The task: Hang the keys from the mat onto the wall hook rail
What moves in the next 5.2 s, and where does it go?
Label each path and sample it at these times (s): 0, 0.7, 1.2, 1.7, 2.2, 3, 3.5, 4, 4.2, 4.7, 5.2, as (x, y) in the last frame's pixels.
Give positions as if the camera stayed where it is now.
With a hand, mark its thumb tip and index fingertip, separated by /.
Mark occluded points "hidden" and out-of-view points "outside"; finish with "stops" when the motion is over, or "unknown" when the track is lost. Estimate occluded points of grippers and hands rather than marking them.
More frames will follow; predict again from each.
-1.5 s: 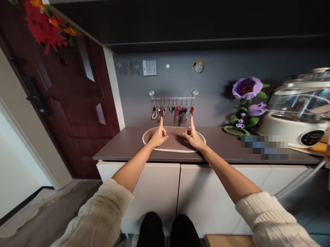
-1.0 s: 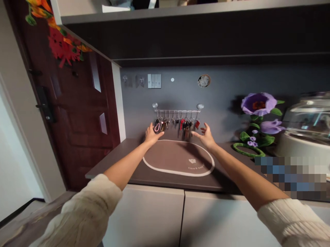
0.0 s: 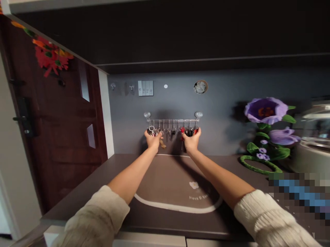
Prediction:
keys with pink loop strap: (152, 130) (157, 125) (159, 164) (161, 169) (161, 169) (154, 168) stops
red and black key bunch: (188, 133) (187, 126) (183, 170) (174, 174) stops
keys with small black fob: (172, 134) (172, 134) (172, 134) (173, 134) (174, 127) hidden hidden hidden hidden hidden hidden
left hand: (161, 132)/(152, 129) (166, 129)/(160, 123) (161, 175)/(163, 160) (165, 178)/(168, 165) (164, 176)/(166, 164) (160, 166)/(152, 168) (137, 153)/(137, 174) (145, 150)/(143, 169) (154, 149)/(151, 157) (158, 159)/(160, 160) (161, 167)/(165, 168)
right hand: (182, 132)/(199, 127) (182, 125)/(189, 118) (186, 169)/(181, 153) (168, 134)/(173, 133) (171, 128)/(172, 127) (170, 159)/(175, 169) (192, 155)/(193, 177) (183, 151)/(186, 171) (174, 145)/(172, 159) (167, 154)/(166, 152) (172, 159)/(167, 157)

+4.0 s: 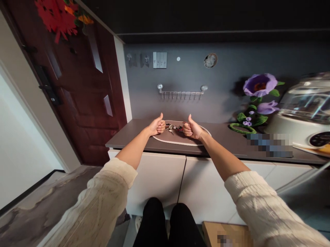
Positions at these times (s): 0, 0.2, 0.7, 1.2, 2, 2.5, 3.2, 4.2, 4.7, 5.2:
keys with brown tag: hidden hidden hidden hidden (168, 127) (170, 122) (167, 126) (164, 105) stops
left hand: (163, 113)/(161, 125) (168, 113)/(166, 118) (169, 122)/(170, 123) (171, 127)/(174, 128) (169, 121)/(170, 122) (168, 116)/(169, 118) (171, 115)/(170, 117) (152, 110)/(154, 111) stops
right hand: (190, 114)/(190, 127) (184, 110)/(181, 120) (176, 118)/(175, 117) (179, 122)/(176, 121) (177, 122)/(174, 122) (173, 119)/(172, 119) (173, 116)/(173, 118) (165, 98)/(165, 101) (164, 97)/(163, 100) (166, 101)/(165, 102)

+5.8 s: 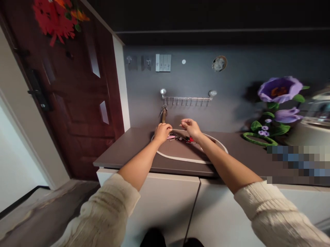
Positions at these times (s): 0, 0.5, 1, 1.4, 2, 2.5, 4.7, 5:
keys with pink loop strap: (172, 137) (179, 139) (179, 139) (178, 137) (171, 136) (174, 136) hidden (166, 115)
left hand: (171, 129)/(172, 130) (178, 139)/(180, 138) (179, 137)/(179, 137) (177, 131)/(178, 131) (176, 125)/(175, 126) (178, 125)/(176, 126) (164, 121)/(164, 123) (165, 122)/(166, 123)
right hand: (182, 123)/(181, 122) (186, 133)/(183, 132) (186, 133)/(183, 132) (182, 132)/(181, 131) (180, 129)/(179, 129) (180, 127)/(180, 128) unknown

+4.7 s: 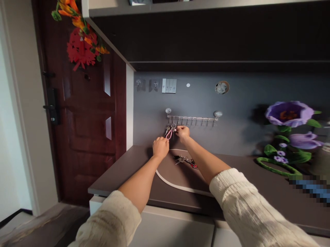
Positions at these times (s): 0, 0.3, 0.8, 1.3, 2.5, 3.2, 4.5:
black-headed key set: hidden hidden hidden (181, 159) (182, 155) (181, 152) (180, 129)
left hand: (167, 141)/(168, 142) (169, 141)/(170, 143) (177, 152)/(179, 150) (177, 154)/(178, 153) (178, 148)/(179, 149) (178, 146)/(178, 146) (173, 146)/(175, 147)

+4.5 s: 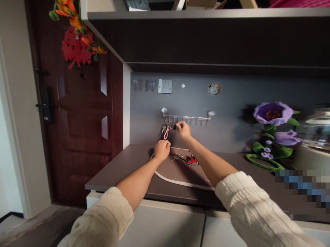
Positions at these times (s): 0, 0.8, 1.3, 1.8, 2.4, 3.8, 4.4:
left hand: (169, 144)/(170, 145) (169, 144)/(171, 145) (169, 143)/(170, 145) (170, 144)/(171, 146) (176, 150)/(178, 150) (176, 148)/(176, 151) (176, 144)/(177, 145)

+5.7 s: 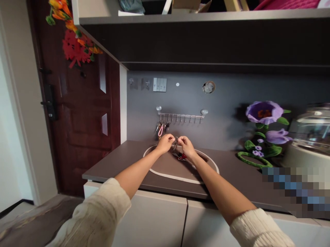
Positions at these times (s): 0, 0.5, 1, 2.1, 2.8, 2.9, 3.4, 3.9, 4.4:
silver keys on ring: (176, 143) (175, 130) (172, 126) stops
small metal keys on ring: hidden hidden hidden hidden (175, 154) (175, 154) (174, 153) (174, 151) (173, 148)
left hand: (174, 139)/(174, 140) (166, 138)/(167, 140) (166, 139)/(166, 142) (166, 139)/(166, 141) (172, 146)/(173, 146) (172, 148)/(173, 147) (171, 152)/(172, 153) (171, 147)/(173, 148) (171, 144)/(172, 145)
right hand: (178, 138)/(179, 140) (177, 124)/(179, 127) (174, 120)/(174, 121) (175, 128)/(175, 126) (180, 141)/(180, 139) (180, 143)/(179, 142) (177, 150)/(176, 150) (176, 151)/(175, 150) (175, 148)/(175, 147)

